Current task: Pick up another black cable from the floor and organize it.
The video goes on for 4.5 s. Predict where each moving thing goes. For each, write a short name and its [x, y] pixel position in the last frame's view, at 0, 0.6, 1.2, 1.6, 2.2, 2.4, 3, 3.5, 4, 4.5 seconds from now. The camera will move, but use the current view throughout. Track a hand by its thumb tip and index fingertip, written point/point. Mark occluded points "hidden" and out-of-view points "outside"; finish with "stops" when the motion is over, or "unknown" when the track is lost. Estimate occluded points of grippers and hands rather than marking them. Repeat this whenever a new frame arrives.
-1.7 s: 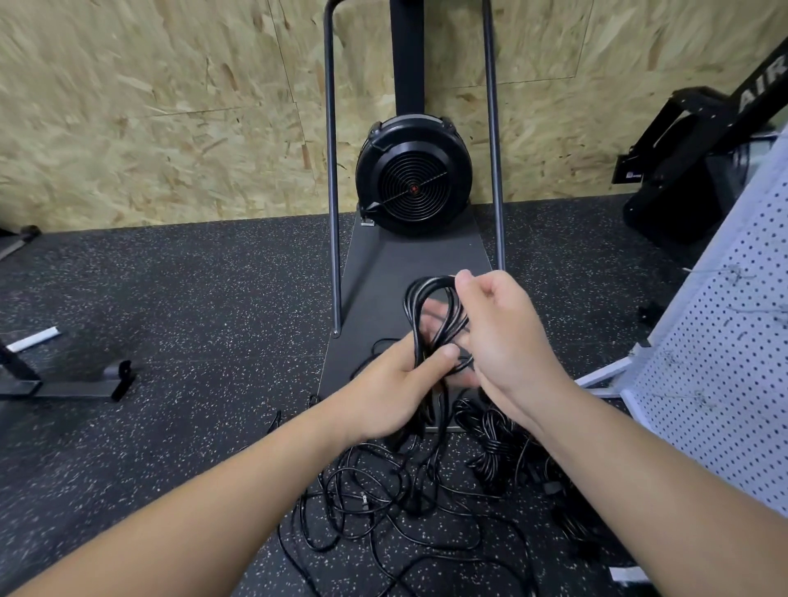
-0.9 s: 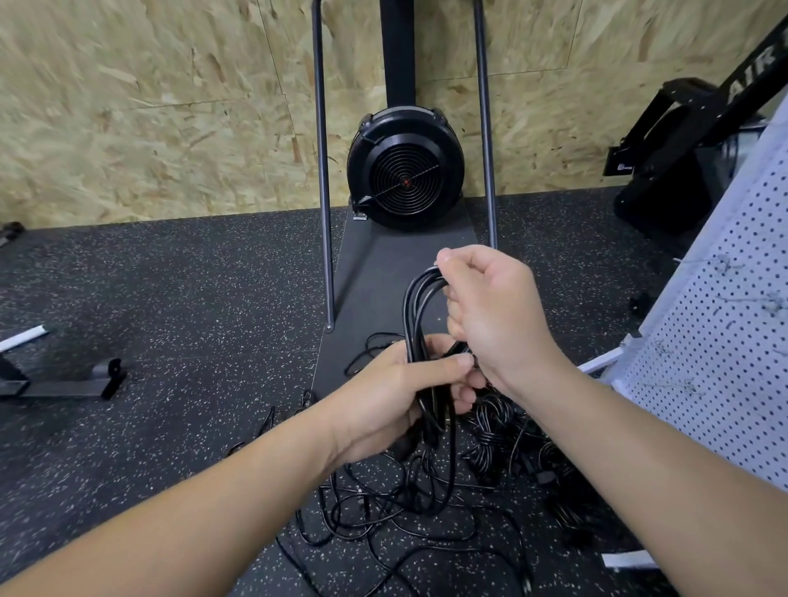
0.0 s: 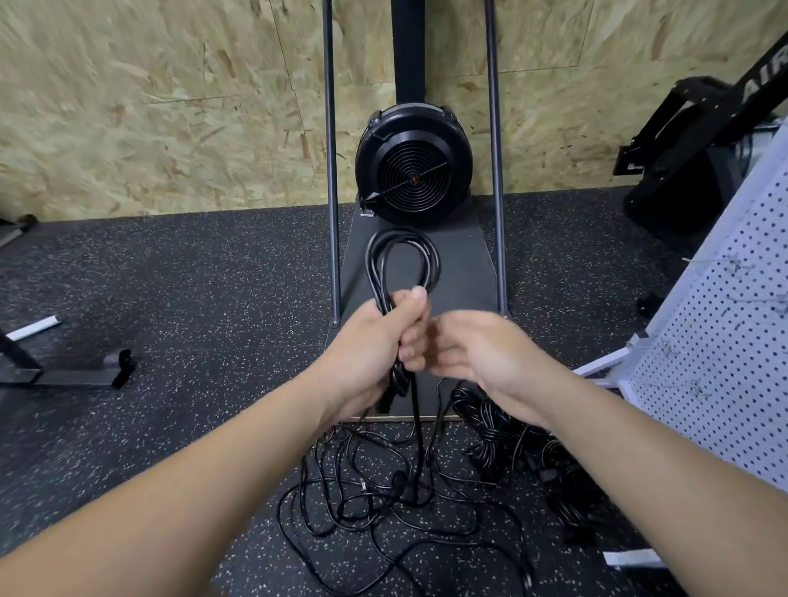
black power cable: [399, 308] [307, 275] [391, 300] [413, 327] [375, 300] [413, 322] [430, 343] [375, 286] [300, 277] [411, 335]
left hand: [425, 292]/[421, 323] [325, 254]/[329, 276] [406, 281]/[404, 348] [432, 372]/[432, 370] [398, 320]/[381, 335] [443, 342]/[458, 338] [465, 373]/[465, 386] [413, 281]/[407, 306] [333, 259]/[328, 286] [439, 294]/[430, 358]
right hand: [440, 329]/[416, 336] [417, 396]/[427, 401] [404, 319]/[406, 333] [421, 309]/[435, 325] [449, 304]/[443, 323] [460, 286]/[448, 305] [450, 267]/[466, 307] [433, 396]/[398, 377] [406, 357]/[411, 375] [418, 327]/[450, 349]

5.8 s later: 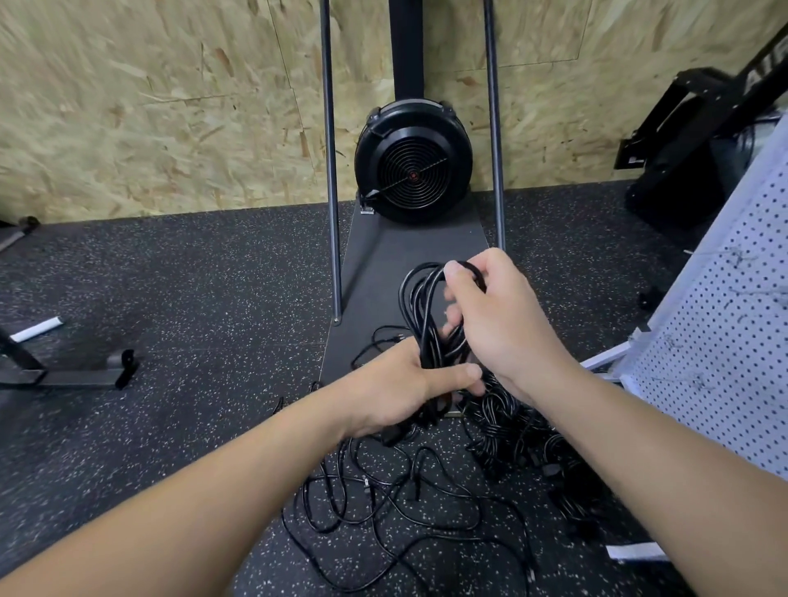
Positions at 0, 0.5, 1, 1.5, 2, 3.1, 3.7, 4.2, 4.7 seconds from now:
black power cable: [432, 335] [433, 338] [352, 279] [351, 286] [418, 333] [442, 336] [399, 299] [324, 274] [416, 325]
left hand: [473, 371]/[474, 375] [469, 360]/[462, 374] [388, 270]/[379, 279] [368, 307]/[363, 328] [440, 390]/[435, 370] [481, 373]/[461, 391] [436, 309]/[432, 322] [360, 275]/[355, 279] [445, 283]/[446, 349]
right hand: [454, 266]/[459, 282] [458, 258]/[439, 274] [411, 411]/[411, 400] [412, 347]/[407, 354] [420, 333]/[457, 338] [466, 263]/[470, 270] [447, 335]/[421, 336] [436, 387]/[443, 393] [444, 302]/[442, 309]

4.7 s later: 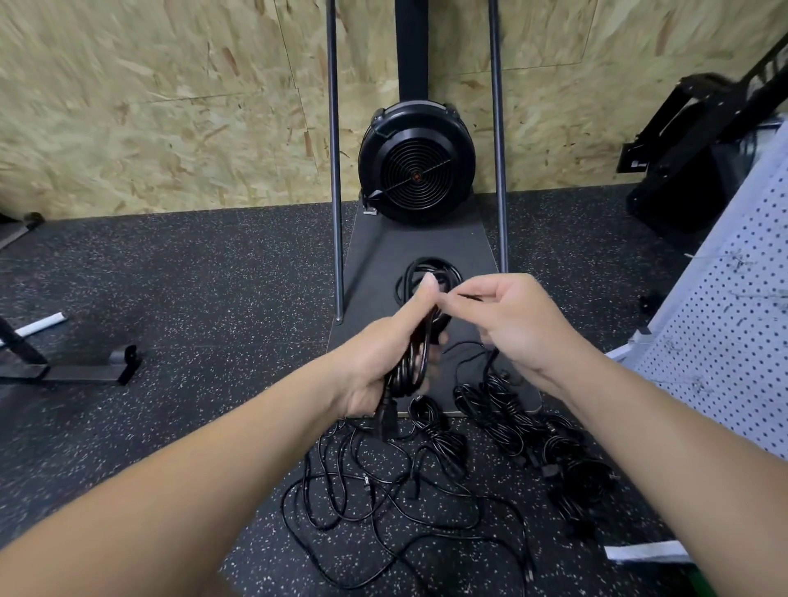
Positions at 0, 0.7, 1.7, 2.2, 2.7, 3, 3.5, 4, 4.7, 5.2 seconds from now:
black power cable: [420, 322] [399, 311] [424, 323] [374, 280] [376, 298] [430, 331] [397, 321] [437, 341] [435, 325] [434, 337]
left hand: [449, 282]/[449, 346] [425, 343]/[420, 348] [458, 345]/[453, 364] [411, 283]/[408, 291] [410, 293]/[401, 323] [462, 402]/[471, 359] [426, 347]/[438, 345] [472, 365]/[474, 375] [463, 331]/[464, 332] [432, 324]/[450, 360]
right hand: [447, 301]/[445, 307] [439, 329]/[447, 315] [451, 300]/[470, 338] [434, 431]/[413, 385] [428, 331]/[432, 344] [425, 338]/[457, 341] [442, 311]/[442, 328] [454, 277]/[457, 286] [454, 271]/[474, 280] [450, 270]/[462, 265]

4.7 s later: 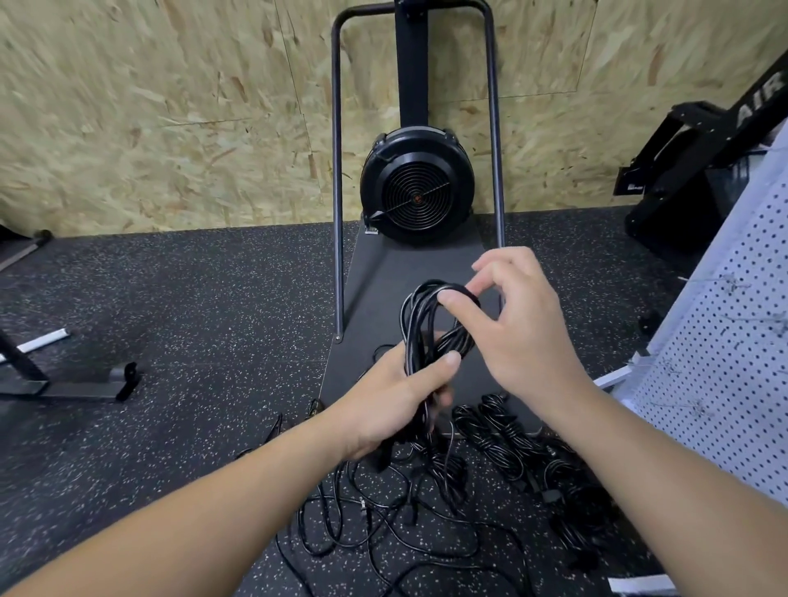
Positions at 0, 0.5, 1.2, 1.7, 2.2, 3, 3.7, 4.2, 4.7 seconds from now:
black power cable: [428, 347] [428, 359] [434, 360] [438, 359] [423, 359] [359, 306] [391, 328] [420, 347] [434, 358]
left hand: [456, 353]/[458, 354] [426, 346]/[445, 382] [433, 336]/[449, 363] [469, 355]/[467, 371] [455, 377]/[435, 413] [381, 313]/[356, 342] [418, 351]/[397, 362] [460, 385]/[461, 359] [476, 400]/[484, 384]
right hand: [447, 295]/[467, 303] [443, 293]/[456, 288] [450, 330]/[435, 314] [453, 276]/[461, 299] [429, 278]/[425, 315] [422, 344]/[416, 367] [446, 334]/[451, 363] [451, 284]/[440, 305] [452, 277]/[444, 300]

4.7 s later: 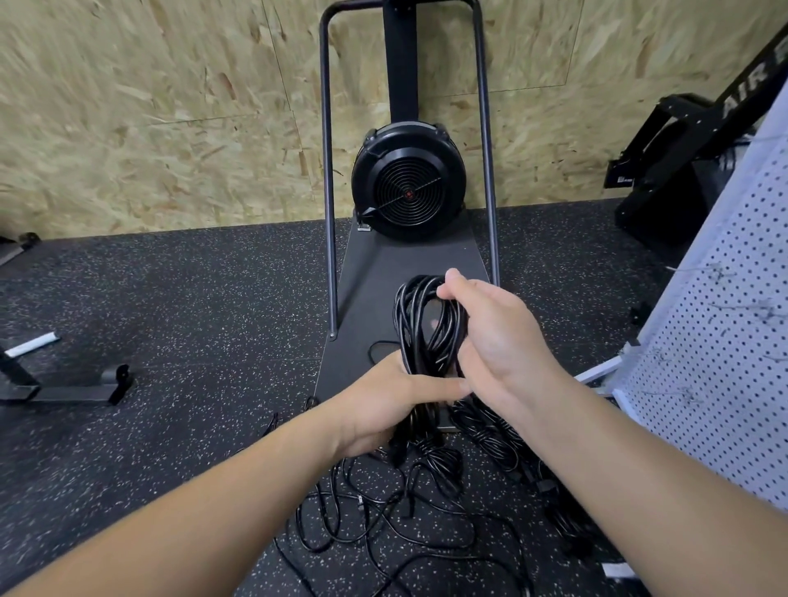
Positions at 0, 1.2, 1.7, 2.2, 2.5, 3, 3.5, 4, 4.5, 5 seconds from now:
black power cable: [426, 351] [362, 292] [336, 292] [409, 346] [399, 333] [417, 344] [425, 351] [408, 348] [386, 346] [382, 353]
left hand: [468, 391]/[476, 376] [390, 296]/[383, 314] [364, 310]/[348, 331] [448, 392]/[438, 374] [409, 374]/[402, 375] [451, 376]/[452, 364] [461, 377]/[453, 380] [412, 382]/[405, 377] [368, 376]/[361, 354] [386, 405]/[377, 376]
right hand: [443, 270]/[436, 293] [406, 386]/[419, 389] [421, 395]/[425, 387] [412, 341]/[449, 341] [437, 319]/[444, 309] [434, 283]/[435, 291] [436, 276]/[438, 283] [426, 306]/[436, 314] [412, 323]/[427, 333] [421, 335]/[439, 343]

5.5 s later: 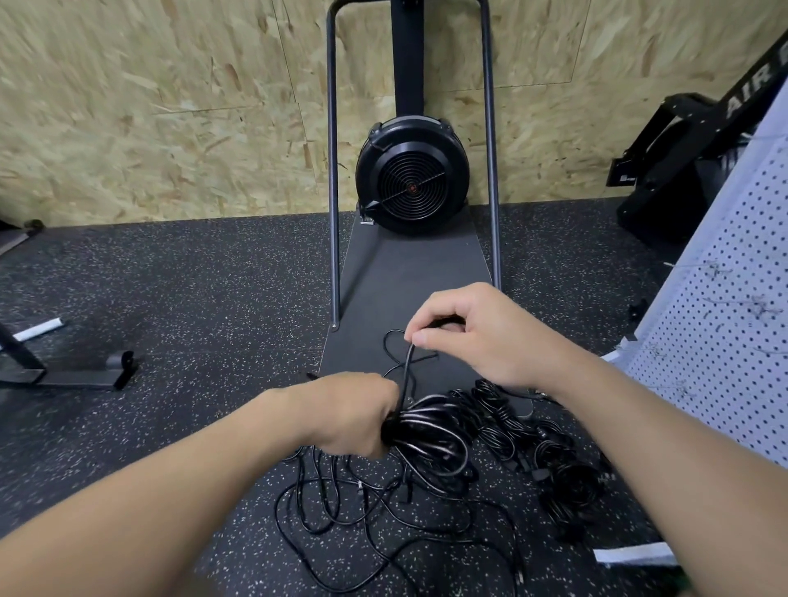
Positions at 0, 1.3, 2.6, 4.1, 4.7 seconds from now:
black power cable: [416, 431] [394, 341] [407, 334] [415, 344] [403, 350]
left hand: [373, 439]/[361, 421] [381, 368]/[371, 343] [398, 377]/[400, 363] [421, 385]/[415, 341] [411, 382]/[372, 353]
right hand: [421, 340]/[418, 346] [417, 389]/[450, 402] [440, 376]/[447, 397] [464, 361]/[469, 382] [427, 398]/[459, 414]

